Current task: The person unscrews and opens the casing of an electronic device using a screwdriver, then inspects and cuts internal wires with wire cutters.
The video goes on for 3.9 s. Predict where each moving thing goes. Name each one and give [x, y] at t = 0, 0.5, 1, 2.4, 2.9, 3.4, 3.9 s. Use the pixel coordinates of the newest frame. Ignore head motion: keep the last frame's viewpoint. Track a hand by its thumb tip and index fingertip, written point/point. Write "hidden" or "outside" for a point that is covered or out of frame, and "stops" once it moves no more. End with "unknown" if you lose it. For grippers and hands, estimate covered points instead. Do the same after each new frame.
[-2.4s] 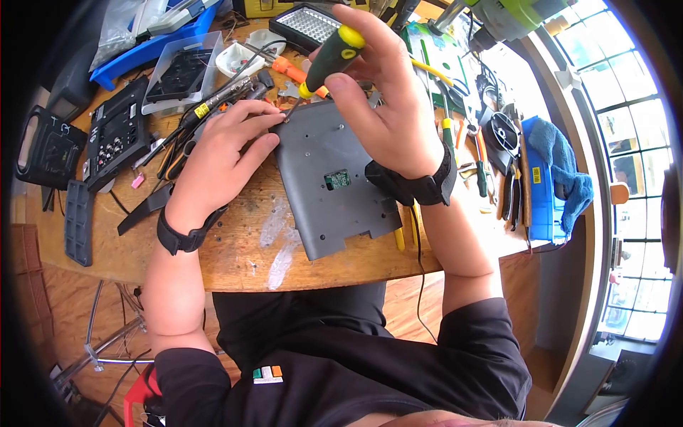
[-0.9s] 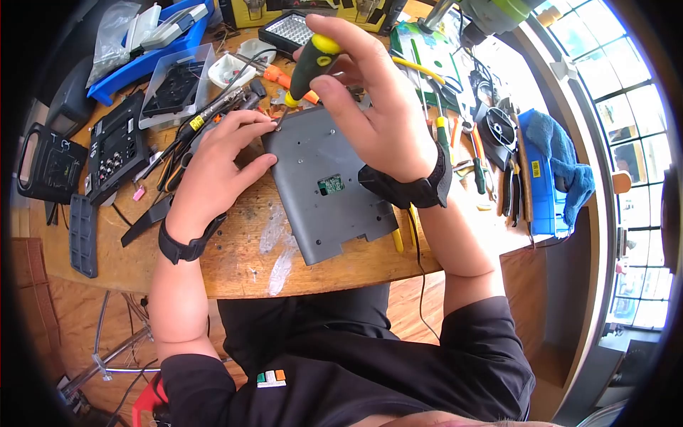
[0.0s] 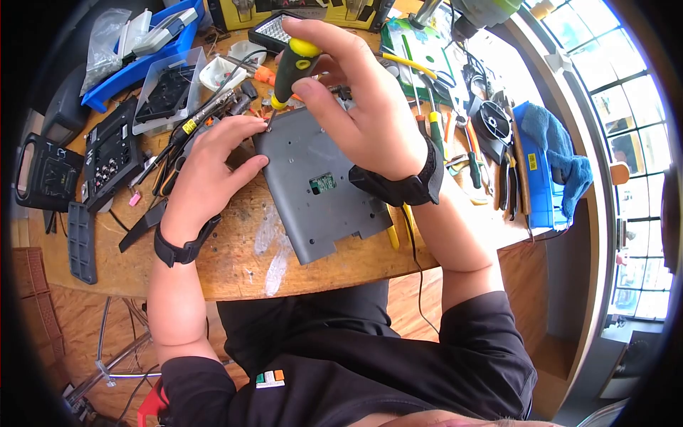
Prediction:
right hand: [303, 89]/[290, 26] [302, 90]/[291, 26] [300, 91]/[287, 28] [299, 97]/[279, 36] [300, 94]/[281, 37] [297, 96]/[279, 39] [292, 101]/[300, 36]

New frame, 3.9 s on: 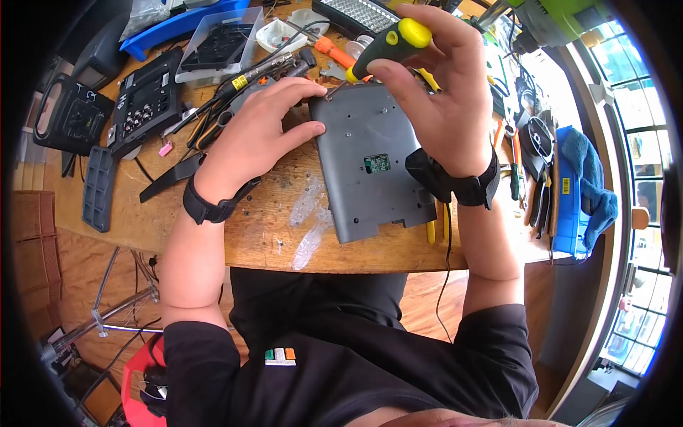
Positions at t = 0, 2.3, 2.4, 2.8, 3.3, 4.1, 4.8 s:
green and yellow screwdriver: [380, 54] [436, 49] [435, 50] [431, 54] [428, 56] [395, 78] [380, 82]
right hand: [376, 72]/[399, 10] [454, 55]/outside [451, 55]/outside [457, 48]/[451, 1] [439, 46]/[444, 6] [410, 67]/[424, 15] [388, 77]/[388, 25]

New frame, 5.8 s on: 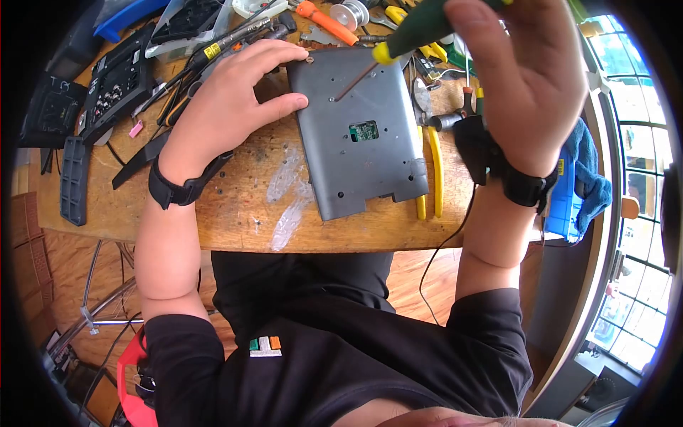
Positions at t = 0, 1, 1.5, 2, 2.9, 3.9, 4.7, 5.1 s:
green and yellow screwdriver: [414, 31] [403, 66] [404, 80] [401, 92] [440, 101] [504, 176] [499, 187] [477, 191]
left hand: [294, 100]/[304, 56] [294, 97]/[302, 56] [293, 98]/[301, 57] [294, 99]/[302, 57] [302, 101]/[305, 53] [242, 148]/[243, 109] [182, 223]/[176, 207] [181, 215]/[177, 199]
right hand: [453, 8]/outside [416, 55]/outside [422, 82]/[418, 9] [444, 111]/[415, 18] [424, 109]/[457, 81] [515, 223]/[515, 168] [503, 201]/[507, 183] [475, 206]/[489, 186]

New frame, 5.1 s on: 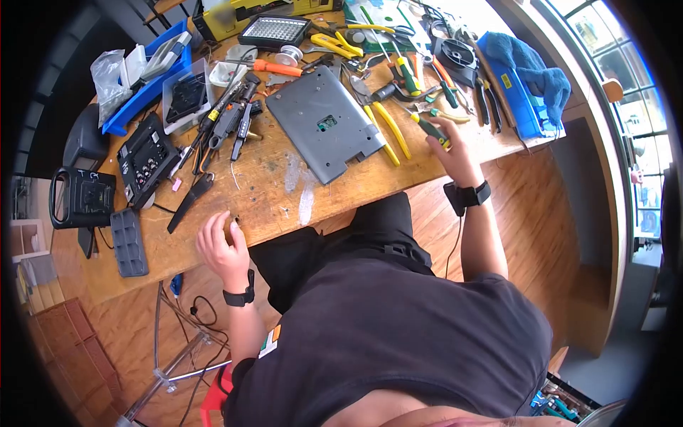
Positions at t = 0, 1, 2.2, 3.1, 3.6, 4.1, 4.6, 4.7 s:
green and yellow screwdriver: [428, 128] [406, 122] stops
metal plug with black antenna and yellow label: [212, 114] [212, 114] [207, 115] [288, 47] [280, 14] [226, 30] [240, 35] [241, 34]
left hand: [231, 224]/[225, 213] [223, 211]/[215, 202] [185, 143]/[179, 148] [201, 72]/[192, 61] [207, 2]/outside [161, 18]/[189, 8] [172, 18]/[196, 10] [177, 15]/[201, 6]
right hand: [430, 139]/[433, 120] [424, 107]/[422, 97] [434, 128]/[431, 125] [329, 60]/[322, 33] [320, 32]/[312, 6] [302, 58]/[273, 28] [277, 66]/[276, 61] [280, 65]/[279, 63]

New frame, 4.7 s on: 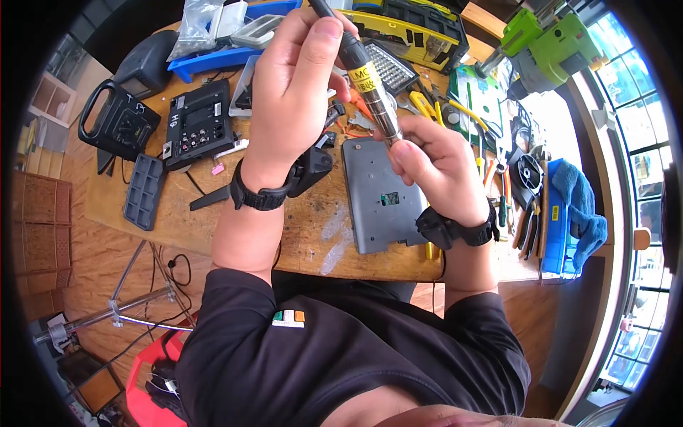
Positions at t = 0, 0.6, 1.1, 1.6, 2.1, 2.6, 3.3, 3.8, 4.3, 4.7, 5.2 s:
metal plug with black antenna and yellow label: [364, 78] [371, 100] [396, 128] [414, 126] [412, 127] [399, 122] [407, 124] [410, 134] [425, 164] [428, 168] [430, 162]
left hand: [315, 23]/[345, 26] [360, 46]/[392, 46] [421, 142]/[433, 101] [424, 145]/[418, 115] [421, 150]/[422, 116] [426, 150]/[418, 111] [437, 146]/[418, 113] [428, 154]/[415, 123] [439, 185]/[423, 160] [440, 188]/[422, 161] [455, 183]/[444, 162]
right hand: [391, 148]/[386, 137] [368, 157]/[369, 141] [472, 120]/[463, 113] [509, 119]/[490, 149] [503, 135]/[485, 151] [488, 145]/[482, 131] [444, 132]/[451, 114] [523, 142]/[513, 132] [549, 138]/[500, 147] [543, 129]/[500, 151] [527, 140]/[510, 135]

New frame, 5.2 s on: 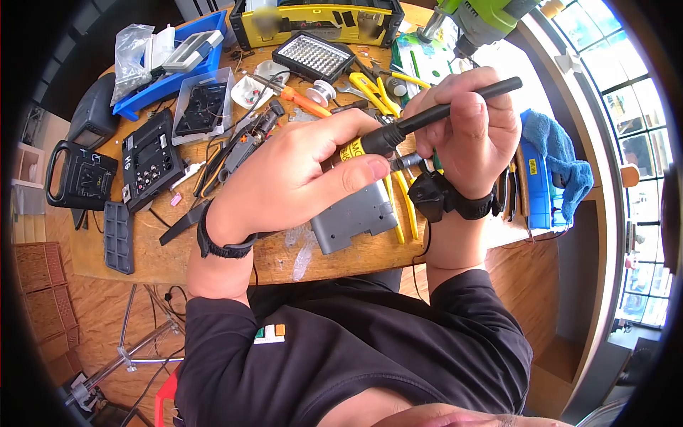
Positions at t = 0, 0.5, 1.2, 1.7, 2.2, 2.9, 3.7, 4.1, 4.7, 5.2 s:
metal plug with black antenna and yellow label: [353, 149] [350, 156] [317, 132] [368, 90] [366, 68] [280, 44] [313, 57] [328, 67] [311, 68] [382, 126]
left hand: [382, 167]/[374, 144] [380, 173]/[376, 153] [351, 139]/[336, 100] [334, 142]/[343, 82] [332, 99]/[363, 87] [279, 56]/[335, 44] [309, 64]/[352, 82] [305, 63]/[366, 83] [332, 95]/[330, 61] [369, 152]/[377, 115]
right hand: [461, 94]/[440, 94] [478, 89]/[447, 97] [410, 131]/[414, 119] [457, 67]/[454, 44] [420, 58]/[429, 38] [335, 137]/[366, 86] [348, 131]/[374, 83] [351, 128]/[377, 80] [396, 87]/[397, 78] [445, 73]/[426, 42]

